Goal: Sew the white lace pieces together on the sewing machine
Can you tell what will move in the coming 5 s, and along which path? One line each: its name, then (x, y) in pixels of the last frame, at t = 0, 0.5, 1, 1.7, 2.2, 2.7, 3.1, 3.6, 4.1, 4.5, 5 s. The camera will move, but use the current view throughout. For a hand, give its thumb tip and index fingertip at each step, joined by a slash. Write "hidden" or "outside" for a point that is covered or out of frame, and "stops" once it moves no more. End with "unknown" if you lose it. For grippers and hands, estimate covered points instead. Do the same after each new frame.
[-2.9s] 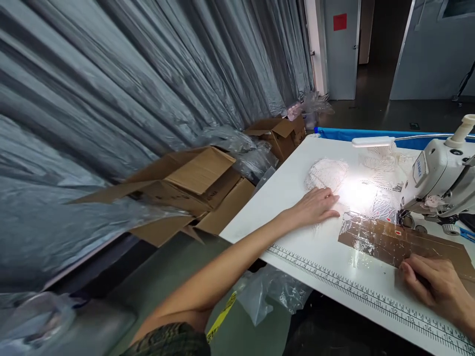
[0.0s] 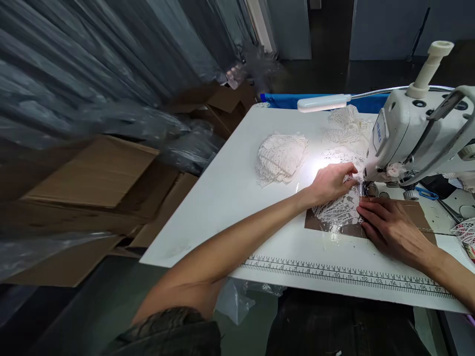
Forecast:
white lace piece: (340, 206) (349, 194) (345, 201) (347, 201) (347, 203) (348, 202) (347, 202) (347, 204) (345, 203) (348, 207) (349, 206)
left hand: (354, 181)/(354, 175) (347, 204)/(343, 208) (353, 216)/(353, 218) (357, 218)/(355, 218) (358, 220)/(354, 220) (356, 216)/(353, 219) (354, 217)/(352, 220) (354, 222)/(352, 221) (353, 218)/(348, 221) (362, 232)/(349, 216) (356, 221)/(352, 206)
right hand: (364, 222)/(354, 211) (370, 224)/(357, 215) (372, 225)/(362, 223) (371, 205)/(363, 195) (367, 204)/(357, 195) (385, 208)/(369, 202) (376, 213)/(360, 206) (382, 215)/(363, 207) (381, 220)/(361, 213) (374, 225)/(357, 219) (373, 224)/(356, 218)

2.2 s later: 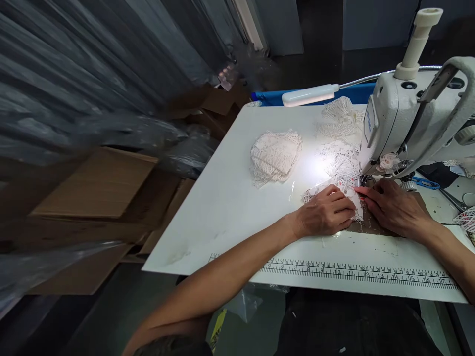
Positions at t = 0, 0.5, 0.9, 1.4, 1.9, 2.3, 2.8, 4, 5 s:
left hand: (355, 215)/(352, 216) (353, 211)/(351, 214) (352, 212)/(350, 215) (352, 217)/(350, 216) (351, 214)/(346, 217) (360, 227)/(346, 212) (354, 216)/(350, 201) (354, 195)/(357, 192) (353, 197)/(358, 193)
right hand: (365, 198)/(355, 189) (383, 201)/(366, 196) (374, 207)/(358, 200) (380, 209)/(360, 201) (379, 213)/(359, 207) (373, 219)/(355, 214) (371, 218)/(354, 213) (373, 208)/(358, 203) (373, 209)/(360, 207)

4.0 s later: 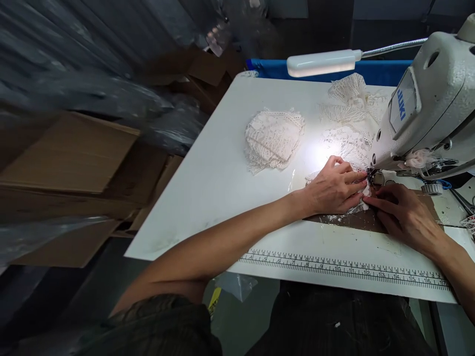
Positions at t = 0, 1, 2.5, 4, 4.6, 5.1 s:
white lace piece: (352, 190) (356, 188) (354, 187) (350, 178) (351, 174) (352, 157)
left hand: (362, 191)/(365, 186) (361, 192)/(365, 188) (362, 193)/(367, 188) (364, 192)/(364, 185) (366, 181)/(362, 172) (363, 173)/(359, 179)
right hand: (381, 206)/(365, 199) (382, 208)/(367, 203) (381, 208)/(364, 199) (378, 207)/(365, 196) (386, 201)/(372, 185) (387, 202)/(378, 195)

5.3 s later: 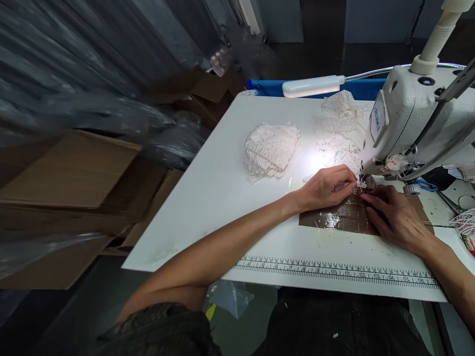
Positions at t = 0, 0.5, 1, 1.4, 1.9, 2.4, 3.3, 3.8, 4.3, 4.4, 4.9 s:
blue thread snips: (425, 185) (425, 185) (424, 182) (407, 205) (372, 189) (362, 184) (401, 185) (428, 186) stops
left hand: (354, 184)/(353, 189) (356, 193)/(353, 196) (357, 193)/(358, 197) (361, 192)/(360, 188) (357, 186)/(355, 174) (354, 184)/(354, 170) (360, 205)/(360, 188) (359, 191)/(356, 194) (357, 195)/(356, 199) stops
right hand: (370, 208)/(360, 197) (376, 209)/(362, 200) (413, 181)/(405, 180) (407, 205)/(400, 204) (369, 191)/(373, 192) (361, 185)/(366, 187) (405, 203)/(406, 191) (377, 195)/(369, 193) (378, 199)/(365, 192) (377, 202)/(363, 193) (376, 203)/(361, 197)

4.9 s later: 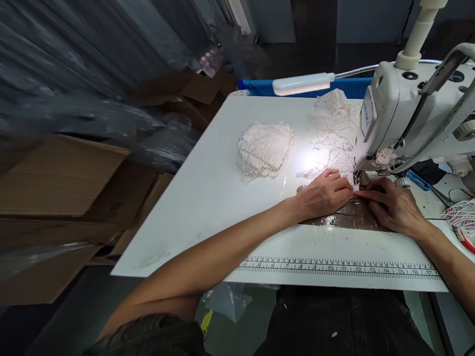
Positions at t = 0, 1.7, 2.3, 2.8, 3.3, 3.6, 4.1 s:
white lace piece: (339, 166) (332, 160) (333, 149) (339, 167) stops
left hand: (352, 193)/(349, 197) (346, 199)/(350, 182) (344, 177)/(348, 179) (352, 128)/(350, 130) (266, 150)/(257, 132) (248, 139)/(244, 122) (268, 159)/(259, 145)
right hand: (370, 200)/(355, 194) (378, 181)/(372, 189) (376, 208)/(371, 202) (375, 211)/(367, 200) (382, 212)/(375, 203) (379, 210)/(374, 203) (377, 210)/(373, 200)

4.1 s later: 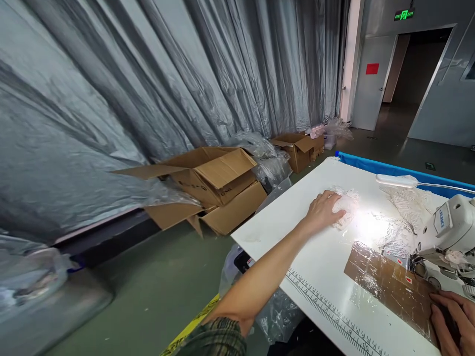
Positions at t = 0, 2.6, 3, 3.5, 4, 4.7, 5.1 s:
white lace piece: hidden (355, 236) (404, 333) (398, 304) (389, 279) (397, 275) (390, 268)
left hand: (345, 210)/(341, 198) (376, 232)/(373, 230) (438, 336)/(431, 328) (405, 275)/(392, 274) unknown
right hand: (434, 310)/(430, 296) (429, 318)/(415, 295) (427, 316)/(405, 295) (417, 311)/(405, 294) (423, 277)/(423, 297) (422, 289)/(419, 285) (418, 289)/(415, 285)

